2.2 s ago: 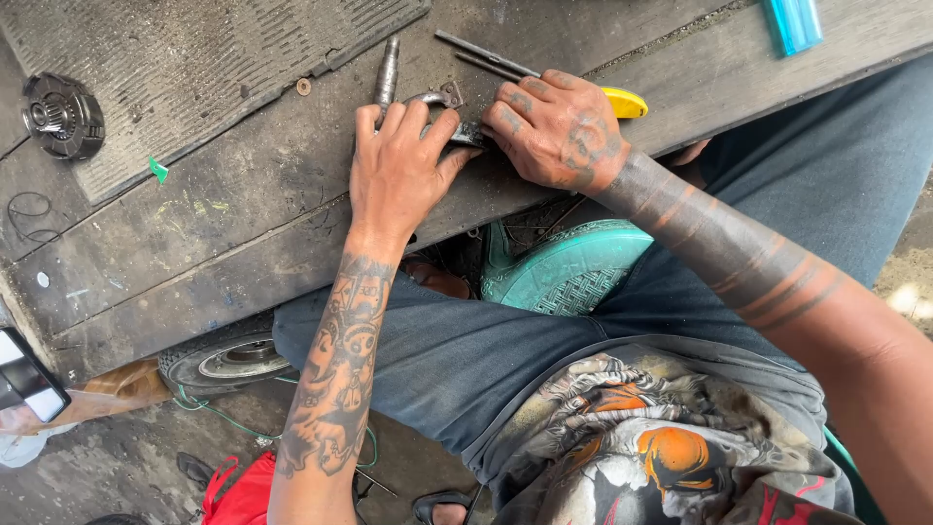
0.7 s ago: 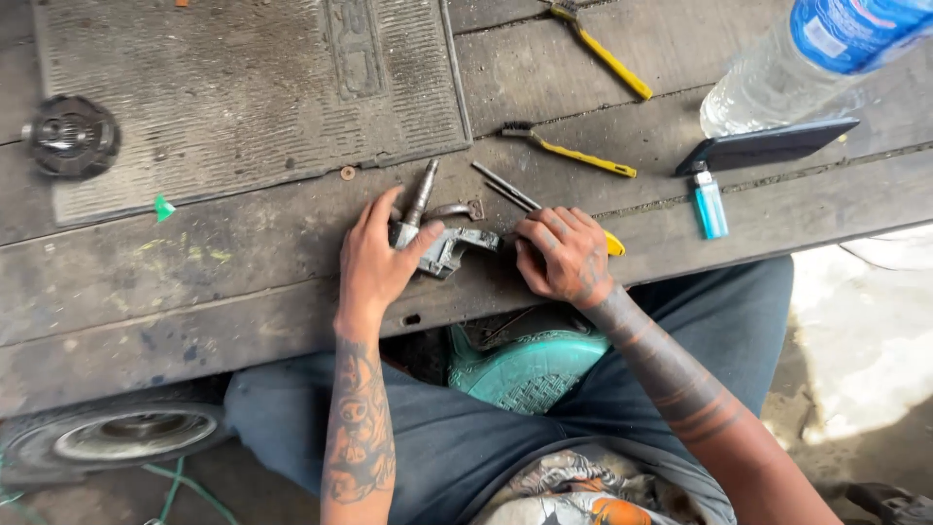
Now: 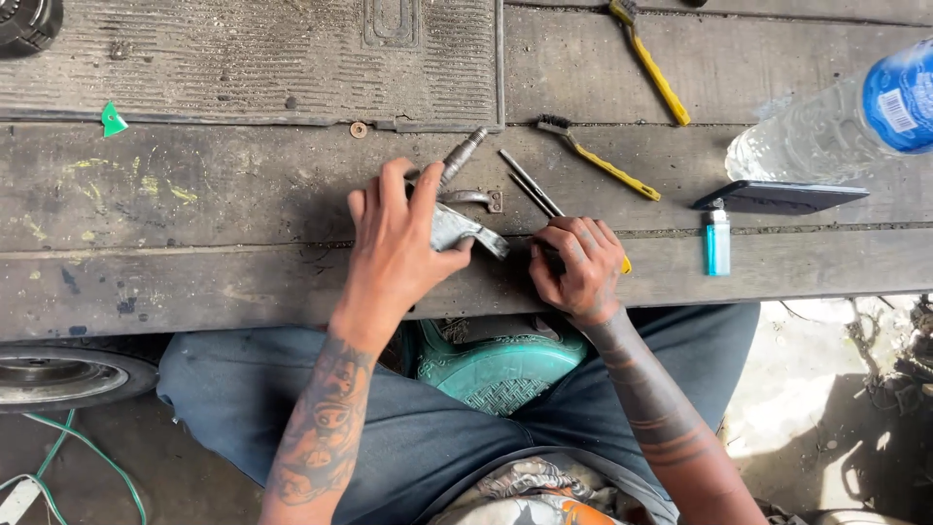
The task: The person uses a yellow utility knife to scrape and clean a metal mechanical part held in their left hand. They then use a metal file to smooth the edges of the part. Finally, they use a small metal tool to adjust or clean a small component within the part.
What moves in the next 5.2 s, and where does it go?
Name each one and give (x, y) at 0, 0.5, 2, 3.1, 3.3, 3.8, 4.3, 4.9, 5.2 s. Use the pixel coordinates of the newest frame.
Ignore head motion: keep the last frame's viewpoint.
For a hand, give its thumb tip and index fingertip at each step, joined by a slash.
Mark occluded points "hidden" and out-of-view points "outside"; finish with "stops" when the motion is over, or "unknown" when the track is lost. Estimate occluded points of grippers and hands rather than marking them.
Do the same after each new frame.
grey metal bracket with threaded shaft: (443, 219) (446, 230) (441, 205) stops
yellow utility knife: (624, 262) (629, 267) (606, 251) (599, 244) (599, 244) (600, 246) stops
left hand: (464, 251)/(438, 166) (449, 262)/(428, 168) (447, 223)/(426, 167) (456, 215)/(433, 176) stops
right hand: (534, 245)/(537, 236) (530, 249)/(538, 242) (514, 236)/(517, 238) (511, 234)/(512, 228) (512, 234)/(513, 228) (511, 236)/(512, 230) (509, 239)/(511, 235) stops

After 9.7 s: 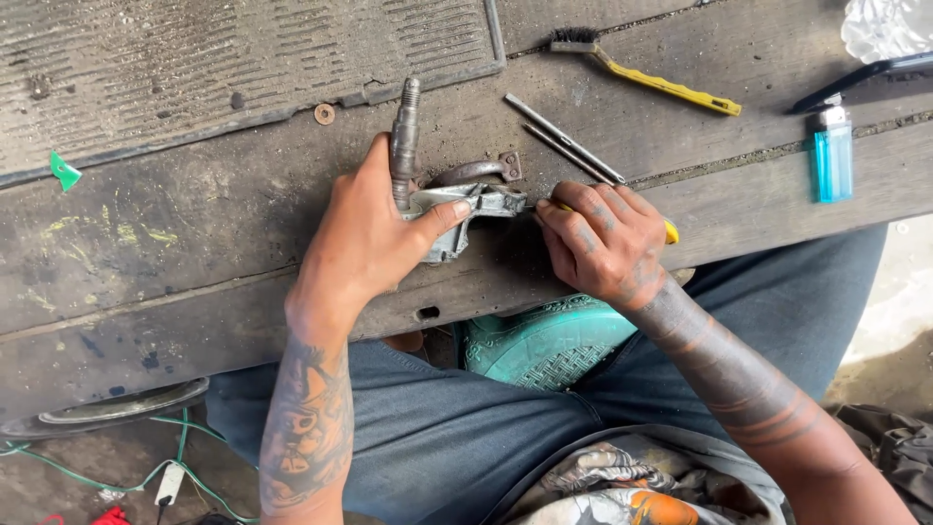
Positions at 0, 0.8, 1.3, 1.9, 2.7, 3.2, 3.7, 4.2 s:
right hand: (538, 210)/(545, 209) (537, 206)/(532, 203) (526, 233)/(522, 234) (543, 210)/(548, 212) (535, 233)/(535, 230) (538, 206)/(546, 213) stops

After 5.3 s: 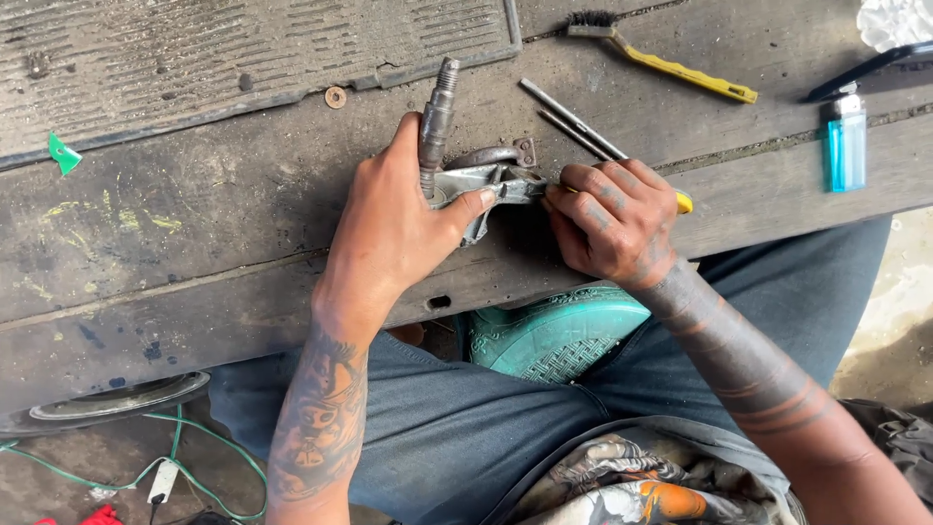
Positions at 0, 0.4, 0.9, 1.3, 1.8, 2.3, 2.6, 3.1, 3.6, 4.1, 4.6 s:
grey metal bracket with threaded shaft: (453, 182) (457, 186) (465, 189) (466, 188) (484, 195) (492, 195) (494, 194) (497, 196) (501, 196) (502, 194) (494, 192)
yellow utility knife: (682, 201) (682, 206) (685, 215) stops
left hand: (488, 196)/(434, 159) (489, 199)/(437, 166) (492, 208)/(444, 156) (492, 209)/(440, 151) (501, 222)/(458, 177) (507, 223)/(463, 176) (509, 220)/(464, 175) (514, 223)/(467, 179) (518, 224)/(470, 181) (517, 224)/(471, 175) (511, 218)/(463, 173)
right hand: (551, 194)/(558, 201) (553, 192)/(562, 195) (556, 196)/(563, 197) (551, 200)/(560, 206) (560, 200)/(568, 212) (563, 200)/(568, 207) (560, 198)/(566, 205) (565, 197)/(572, 208) (565, 200)/(573, 216) (560, 201)/(570, 214) (560, 198)/(566, 204)

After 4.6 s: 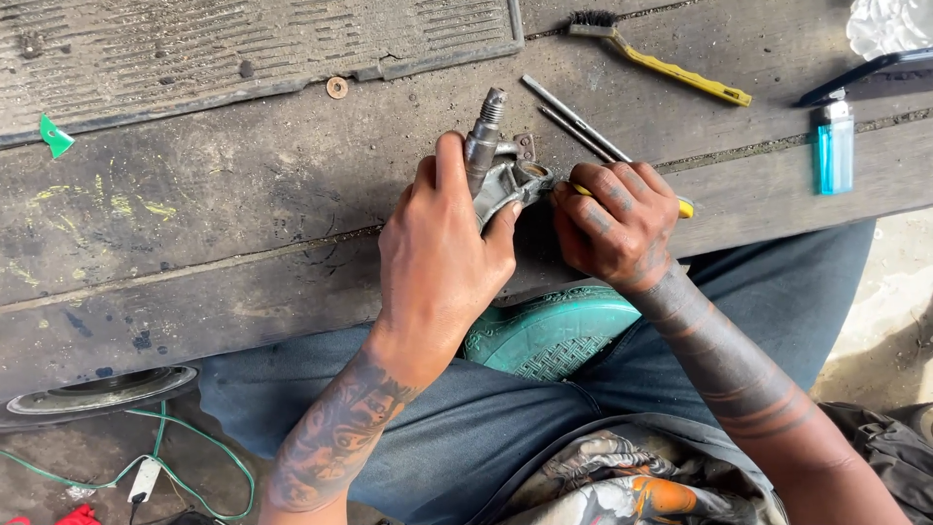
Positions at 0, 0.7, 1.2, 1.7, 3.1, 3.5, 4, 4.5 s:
yellow utility knife: (684, 207) (678, 204) (676, 203) (677, 200) (698, 206) (698, 212) (699, 207) (699, 197)

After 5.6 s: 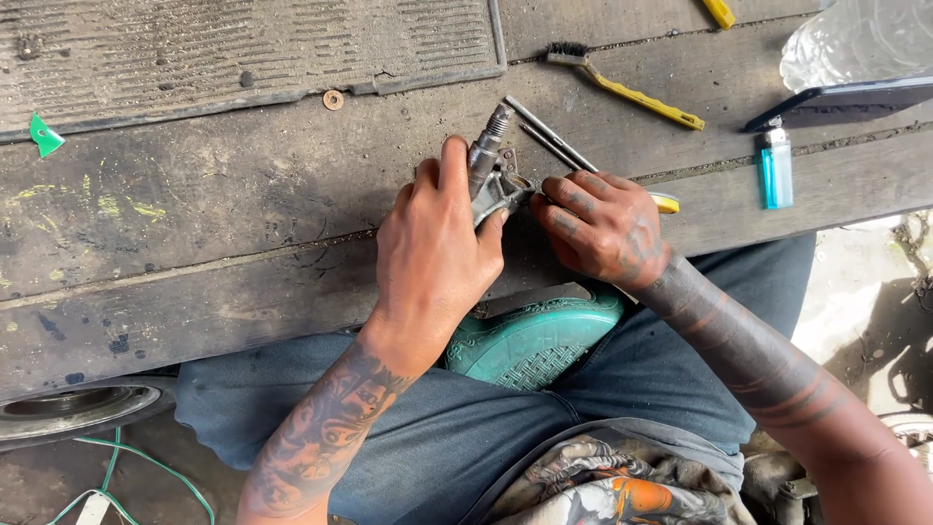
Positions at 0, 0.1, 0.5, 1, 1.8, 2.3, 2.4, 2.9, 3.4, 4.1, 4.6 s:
grey metal bracket with threaded shaft: (487, 190) (488, 189) (490, 190) (488, 188) (481, 186) (482, 184) (487, 189) (488, 192) (467, 188) outside outside
yellow utility knife: (663, 203) (666, 199) (664, 201) (665, 193) (658, 201) (667, 196) (675, 194) (675, 196) (696, 198) (877, 316) outside
left hand: (496, 218)/(462, 155) (496, 218)/(463, 158) (500, 219)/(465, 153) (496, 220)/(461, 158) (493, 213)/(456, 154) (496, 215)/(456, 154) (499, 218)/(459, 155) (500, 222)/(459, 156) (485, 212)/(439, 150) outside outside
right hand: (549, 209)/(542, 209) (546, 209)/(542, 209) (542, 212)/(539, 212) (547, 205)/(539, 203) (546, 202)/(538, 204) (543, 206)/(541, 207) (548, 195)/(544, 200) (541, 193)/(543, 199) (569, 206)/(575, 206) (855, 310)/(862, 307) outside

